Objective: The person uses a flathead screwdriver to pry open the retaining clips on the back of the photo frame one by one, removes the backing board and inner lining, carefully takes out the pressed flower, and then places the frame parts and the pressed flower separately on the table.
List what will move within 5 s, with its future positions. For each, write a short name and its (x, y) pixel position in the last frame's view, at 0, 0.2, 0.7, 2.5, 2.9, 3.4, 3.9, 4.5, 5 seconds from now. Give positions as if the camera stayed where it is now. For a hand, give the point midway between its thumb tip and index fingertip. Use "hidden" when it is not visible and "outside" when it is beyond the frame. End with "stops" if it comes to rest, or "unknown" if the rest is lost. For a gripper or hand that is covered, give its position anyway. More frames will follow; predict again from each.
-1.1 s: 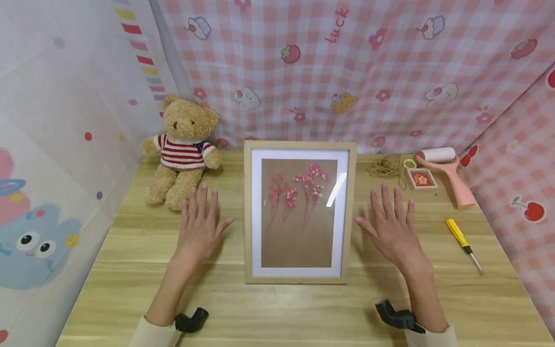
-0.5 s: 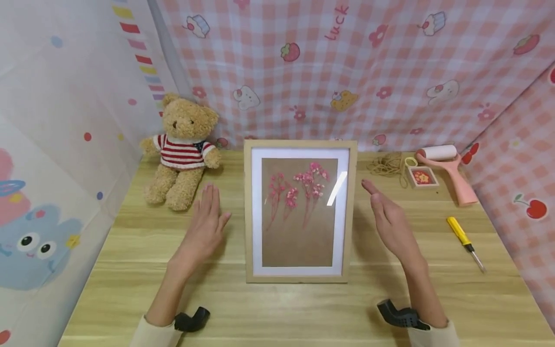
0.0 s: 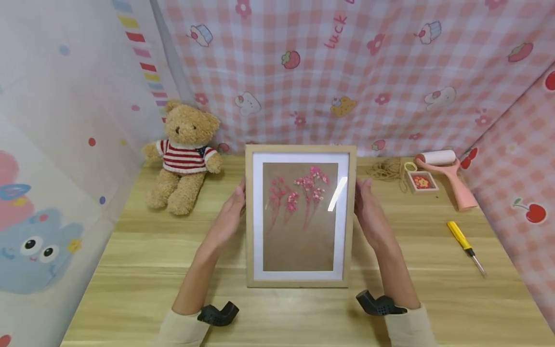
wooden photo frame: (299, 217) (300, 217) (300, 217) (305, 213) (309, 227) (312, 260) (302, 271) (307, 267) (299, 247)
left hand: (242, 179) (245, 182) (244, 181) (234, 193) (235, 212) (243, 242) (242, 247) (253, 254) (250, 235)
right hand: (356, 175) (349, 179) (357, 181) (357, 190) (358, 210) (361, 243) (356, 250) (348, 247) (339, 237)

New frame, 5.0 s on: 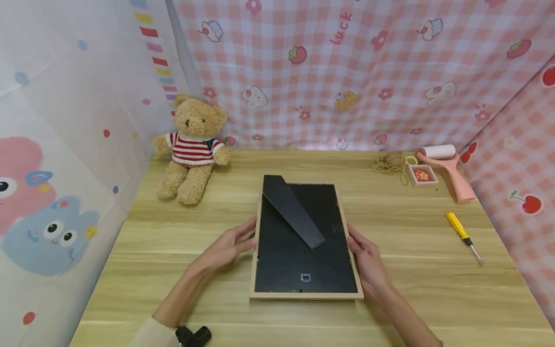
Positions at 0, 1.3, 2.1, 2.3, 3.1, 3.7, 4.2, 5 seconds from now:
yellow-handled screwdriver: (464, 237) (464, 237) (464, 237) (460, 229) (447, 210) (377, 201) (345, 206) (315, 197)
left hand: (256, 225) (262, 217) (259, 215) (261, 212) stops
right hand: (342, 228) (336, 221) (450, 220) (454, 230) (437, 214) (374, 206) (342, 210) (314, 200)

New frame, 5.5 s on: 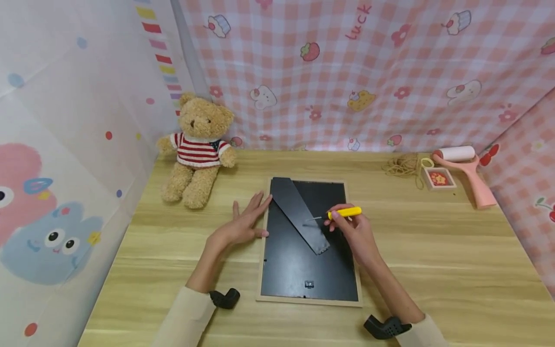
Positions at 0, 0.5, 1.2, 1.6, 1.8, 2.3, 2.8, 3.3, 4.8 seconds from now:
yellow-handled screwdriver: (335, 215) (324, 208) (303, 191) (303, 188) (299, 188) (291, 191) (291, 188) (292, 189) (274, 180)
left hand: (270, 213) (270, 214) (272, 202) stops
right hand: (327, 210) (315, 203) (300, 186) (295, 186) (290, 188) (282, 190) (282, 189) (284, 188) (268, 185)

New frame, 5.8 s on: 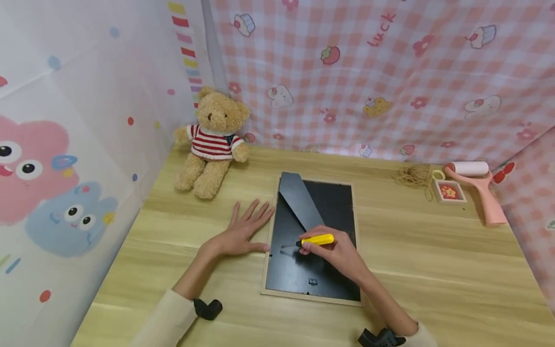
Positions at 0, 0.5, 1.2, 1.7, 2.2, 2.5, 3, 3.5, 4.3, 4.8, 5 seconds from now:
wooden photo frame: (314, 238) (314, 238) (314, 238) (314, 238) (314, 238) (314, 238) (314, 239) (318, 242) (315, 223) (328, 223) (328, 223)
yellow-handled screwdriver: (309, 242) (297, 256) (294, 255) (286, 246) (281, 244) (336, 207) (360, 183) (370, 190) (387, 218) (396, 248) (398, 255)
left hand: (273, 223) (270, 239) (270, 239) unknown
right hand: (299, 239) (288, 251) (285, 250) (277, 245) (274, 243) (319, 204) (349, 182) (359, 192) (378, 220) (386, 249) (389, 252)

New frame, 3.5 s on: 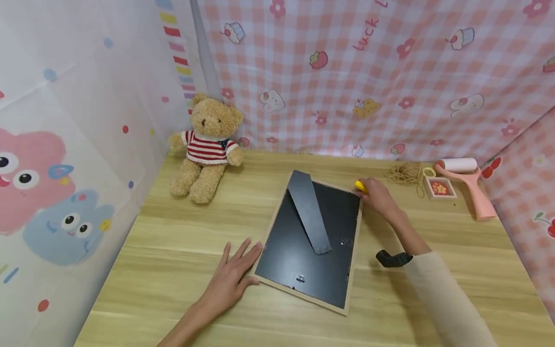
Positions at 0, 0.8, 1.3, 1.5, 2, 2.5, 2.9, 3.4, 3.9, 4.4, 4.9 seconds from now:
wooden photo frame: (313, 242) (310, 223) (322, 223) stops
yellow-handled screwdriver: (362, 189) (381, 216) (390, 246) (393, 252) (364, 224) (322, 206) (297, 209) (293, 210) (284, 207) (291, 211) (279, 207)
left hand: (260, 259) (249, 223) (267, 213) (269, 211) (268, 219) stops
right hand: (352, 192) (372, 218) (380, 246) (384, 250) (356, 213) (314, 203) (290, 206) (284, 207) (278, 207) (282, 210) (273, 208)

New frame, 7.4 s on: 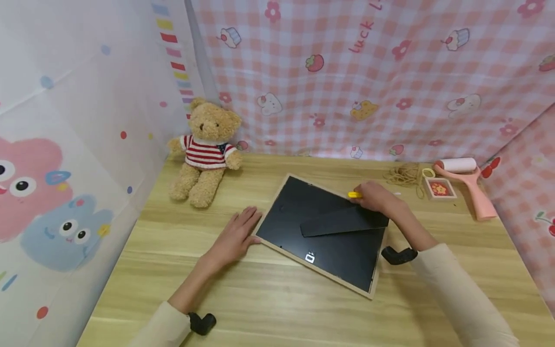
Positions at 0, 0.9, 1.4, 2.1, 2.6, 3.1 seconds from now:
wooden photo frame: (323, 231) (316, 238) stops
yellow-handled screwdriver: (357, 196) (364, 231) (369, 233) (308, 196) (295, 198) (290, 195)
left hand: (259, 223) (265, 206) (272, 200) (271, 209) stops
right hand: (348, 200) (354, 237) (352, 234) (301, 194) (287, 197) (282, 196)

